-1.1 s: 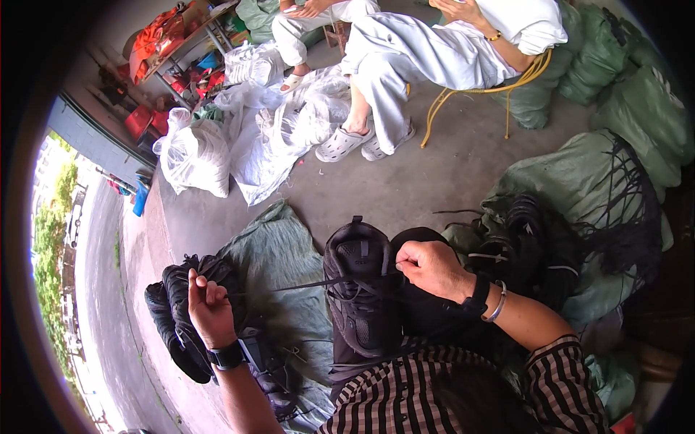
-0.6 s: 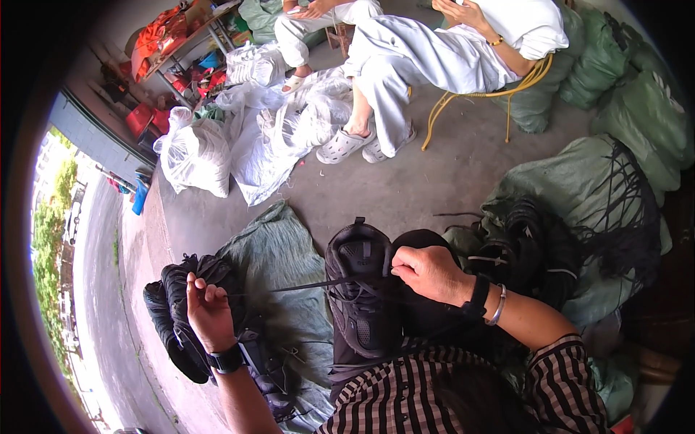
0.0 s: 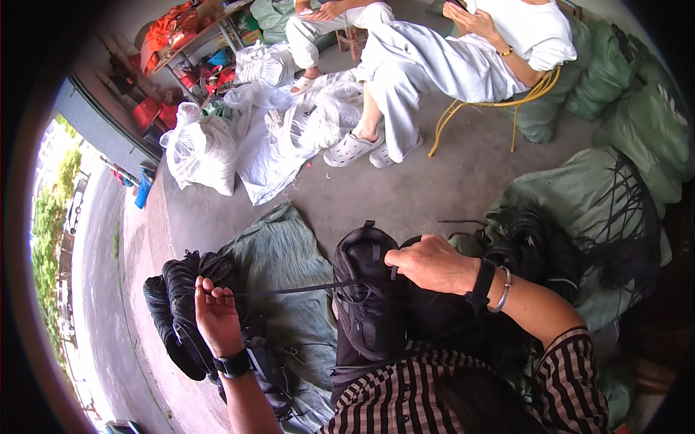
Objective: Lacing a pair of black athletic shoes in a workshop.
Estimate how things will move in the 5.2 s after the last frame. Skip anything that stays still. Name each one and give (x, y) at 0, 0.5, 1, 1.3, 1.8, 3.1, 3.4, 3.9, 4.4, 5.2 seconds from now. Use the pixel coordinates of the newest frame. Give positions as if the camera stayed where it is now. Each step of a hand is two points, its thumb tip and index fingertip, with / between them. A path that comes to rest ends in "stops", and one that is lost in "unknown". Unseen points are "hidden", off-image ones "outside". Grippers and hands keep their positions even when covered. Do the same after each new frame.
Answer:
left hand: (196, 288)/(199, 277) (204, 299)/(207, 288) (209, 303)/(212, 289) (212, 306)/(214, 293) (215, 307)/(217, 296) (214, 307)/(215, 293) (221, 297)/(223, 282) (186, 267)/(189, 254) (326, 272)/(332, 272) (353, 271)/(342, 272)
right hand: (400, 267)/(402, 264) (392, 267)/(395, 263) (396, 218)/(397, 223) (427, 189)/(426, 193) (452, 171)/(450, 174) (474, 168)/(474, 171) (401, 272)/(397, 260) (401, 287)/(403, 283) (405, 267)/(403, 262) (364, 268)/(356, 261)

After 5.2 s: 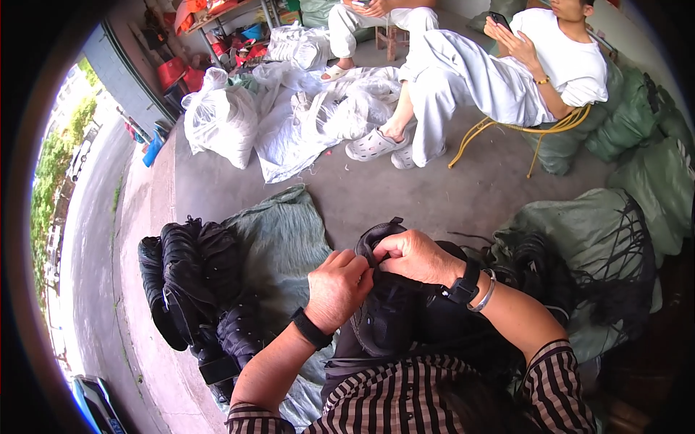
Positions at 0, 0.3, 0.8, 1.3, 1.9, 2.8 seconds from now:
black athletic shoe: (383, 293) (382, 293) (385, 289) (382, 292) (382, 291) (359, 297)
black shoelace: (380, 280) (380, 282) (388, 280) (387, 282) (388, 286) (361, 297)
left hand: (370, 265)/(359, 265) (373, 268)/(360, 279) (359, 273)/(360, 283) (350, 269)/(356, 278) (349, 269)/(360, 281) (338, 235)/(339, 232)
right hand: (380, 264)/(374, 256) (382, 264)/(383, 262) (466, 235)/(468, 230) (428, 277)/(428, 270) (430, 287)/(432, 284) (390, 285)/(398, 283)

